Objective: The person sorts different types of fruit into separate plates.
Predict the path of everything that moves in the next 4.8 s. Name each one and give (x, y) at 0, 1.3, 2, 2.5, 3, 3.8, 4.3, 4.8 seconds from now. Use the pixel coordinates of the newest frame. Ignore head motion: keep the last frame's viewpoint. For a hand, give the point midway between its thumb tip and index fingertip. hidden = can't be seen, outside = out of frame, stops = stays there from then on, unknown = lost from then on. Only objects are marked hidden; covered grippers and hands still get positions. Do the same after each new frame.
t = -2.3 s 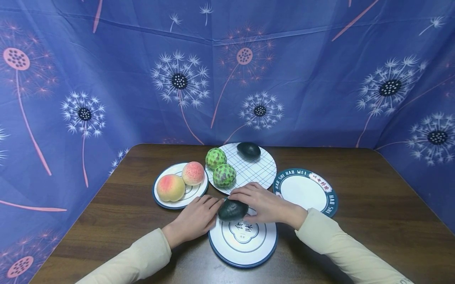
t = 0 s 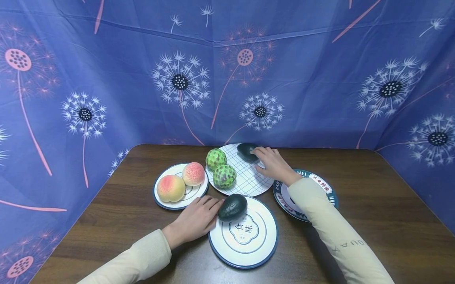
dark green avocado: (248, 151) (248, 151) (248, 152) (248, 151) (248, 151) (249, 154) (251, 159) (254, 167)
right hand: (257, 160) (254, 151) (251, 151) (253, 151) (253, 151) (254, 154) (256, 159) (259, 168)

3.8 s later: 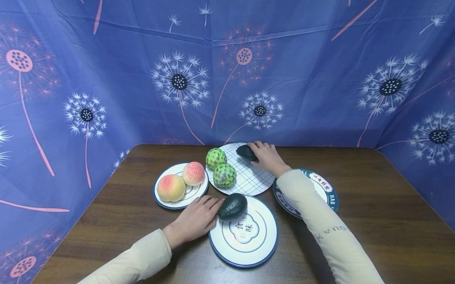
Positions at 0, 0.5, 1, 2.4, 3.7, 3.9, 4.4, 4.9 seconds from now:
dark green avocado: (248, 153) (250, 158) (253, 166) (255, 196) (251, 231) (251, 232) stops
right hand: (254, 153) (256, 158) (259, 167) (262, 198) (256, 235) (256, 236) stops

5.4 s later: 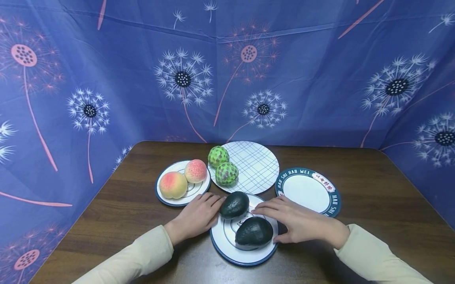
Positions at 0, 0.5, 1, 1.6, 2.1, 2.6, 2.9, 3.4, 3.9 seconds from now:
left hand: (226, 209) (225, 205) (224, 196) (231, 183) (232, 173) (235, 173) (236, 174) stops
right hand: (268, 230) (279, 218) (296, 200) (323, 190) (337, 190) stops

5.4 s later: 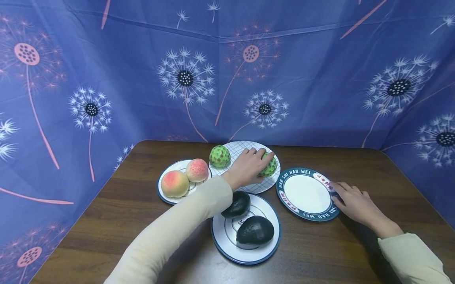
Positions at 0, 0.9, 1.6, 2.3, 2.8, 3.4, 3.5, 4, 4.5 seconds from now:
green custard apple: (266, 165) (289, 170) (304, 172) (305, 175) (304, 175) (303, 176) (303, 176) (302, 177) (299, 175)
left hand: (274, 167) (298, 172) (313, 174) (314, 175) (311, 176) (311, 178) (311, 179) (309, 178) (306, 174)

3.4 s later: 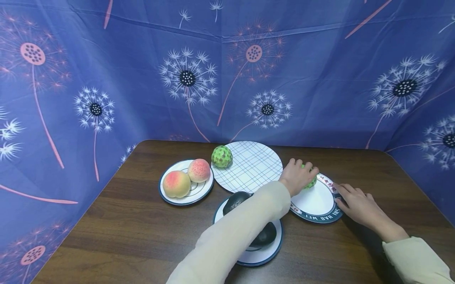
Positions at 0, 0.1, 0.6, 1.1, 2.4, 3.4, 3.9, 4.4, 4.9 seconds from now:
left hand: (313, 179) (313, 180) (312, 179) (308, 175) (266, 159) (237, 153) (234, 157) (230, 156) (229, 156)

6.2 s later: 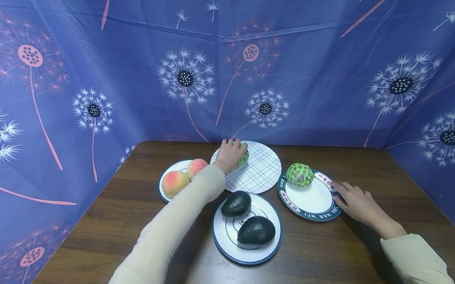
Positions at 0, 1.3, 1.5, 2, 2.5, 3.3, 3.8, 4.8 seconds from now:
green custard apple: (239, 155) (267, 156) (274, 157) (290, 162) (303, 168) (318, 183) (320, 195) (314, 201)
left hand: (246, 156) (276, 159) (283, 160) (298, 166) (310, 173) (326, 188) (329, 199) (323, 205)

